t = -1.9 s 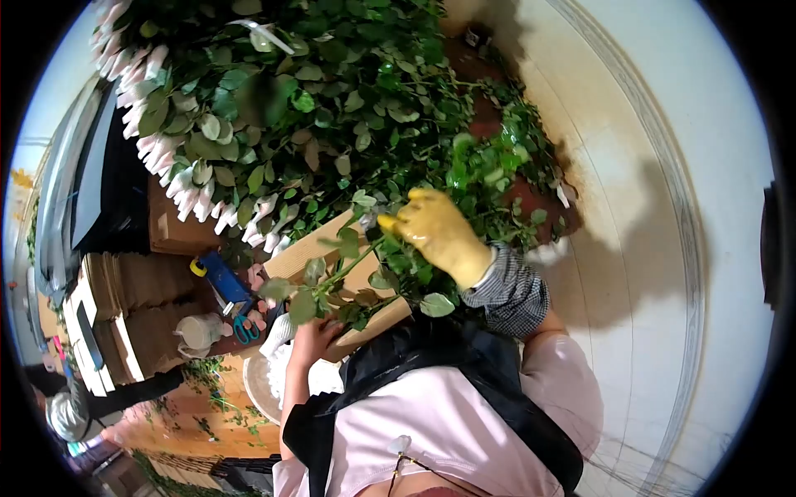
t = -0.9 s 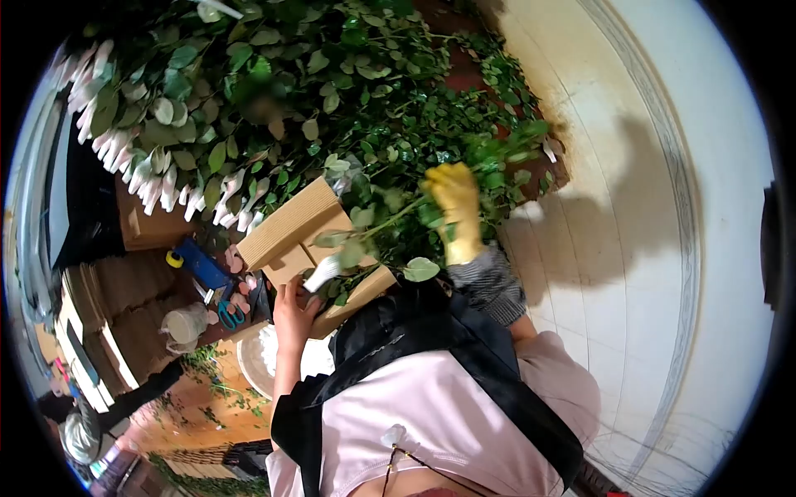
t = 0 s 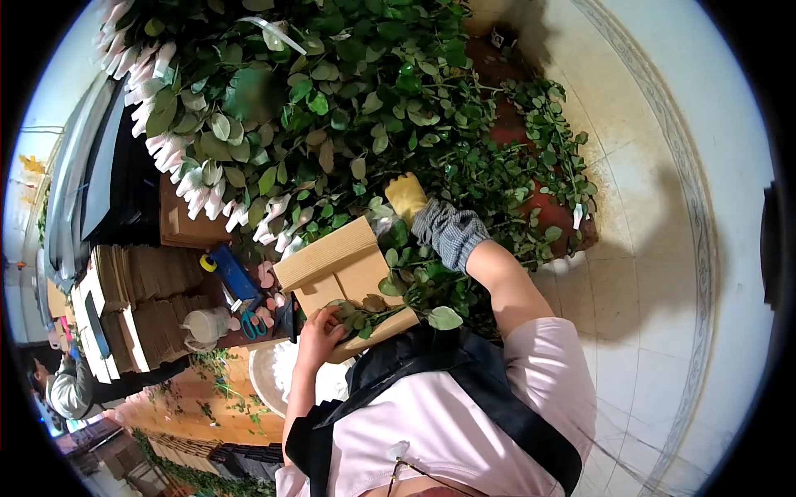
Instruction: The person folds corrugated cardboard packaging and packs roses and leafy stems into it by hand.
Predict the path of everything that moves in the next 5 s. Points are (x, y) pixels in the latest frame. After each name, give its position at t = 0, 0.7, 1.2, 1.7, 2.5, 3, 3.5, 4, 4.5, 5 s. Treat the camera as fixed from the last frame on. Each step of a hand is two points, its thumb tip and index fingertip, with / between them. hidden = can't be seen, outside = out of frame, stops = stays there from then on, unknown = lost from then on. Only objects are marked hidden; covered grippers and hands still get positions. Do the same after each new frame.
pale pink rose with leafy stem: (398, 194) (410, 231) (419, 289) (402, 290) (402, 290) (402, 290) (402, 290) hidden hidden hidden
pale pink rose with leafy stem: hidden (399, 205) (410, 245) (397, 244) hidden hidden hidden hidden hidden hidden
pale pink rose with leafy stem: hidden hidden hidden hidden hidden (370, 183) (367, 213) (405, 257) (430, 206) hidden
left hand: (340, 329)/(336, 309) (339, 330)/(334, 311) (338, 334)/(337, 315) (333, 328)/(334, 307) (335, 326)/(332, 313) (332, 328)/(333, 312) (330, 327)/(331, 313) (332, 328)/(322, 305) stops
right hand: (396, 195)/(395, 194) (438, 202)/(421, 193) (439, 276)/(427, 257) (423, 249)/(410, 243) (401, 226)/(392, 212) (381, 179)/(374, 175) (391, 199)/(382, 203) (425, 249)/(417, 255) (467, 196)/(455, 189) (409, 197)/(405, 189)

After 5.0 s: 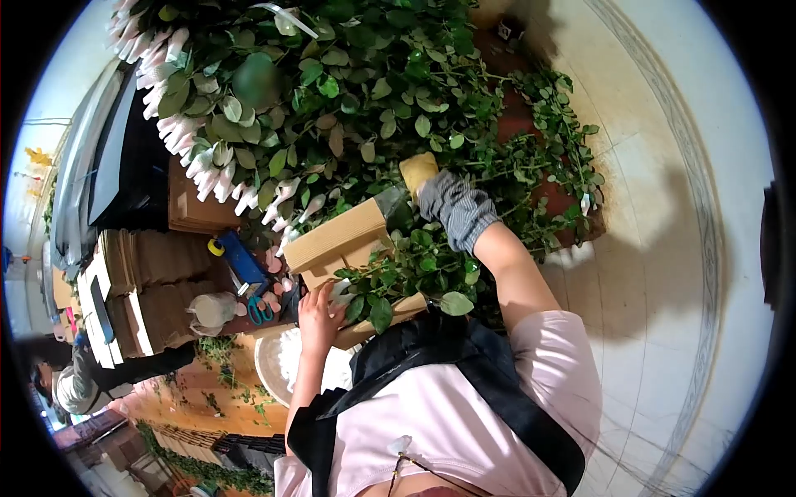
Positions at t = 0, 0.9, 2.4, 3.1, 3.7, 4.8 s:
pale pink rose with leafy stem: (408, 171) (415, 140) (413, 253) stops
pale pink rose with leafy stem: hidden hidden (366, 158) (398, 173) (394, 145) hidden
right hand: (417, 182)/(414, 175) (452, 139)/(440, 126) (380, 155)/(372, 156) (402, 172)/(394, 166) (410, 132)/(387, 128) (379, 151)/(374, 152)

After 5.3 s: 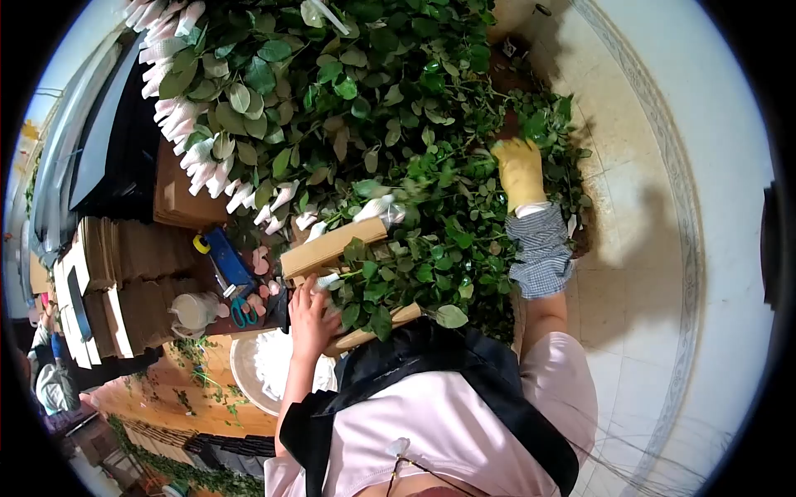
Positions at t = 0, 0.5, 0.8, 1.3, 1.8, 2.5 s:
pale pink rose with leafy stem: hidden (410, 173) (430, 116) (443, 125) (424, 169) (418, 255)
right hand: (502, 159)/(492, 151) (411, 180)/(408, 178) (436, 135)/(430, 120) (456, 124)/(448, 107) (456, 170)/(431, 150) (415, 251)/(406, 238)

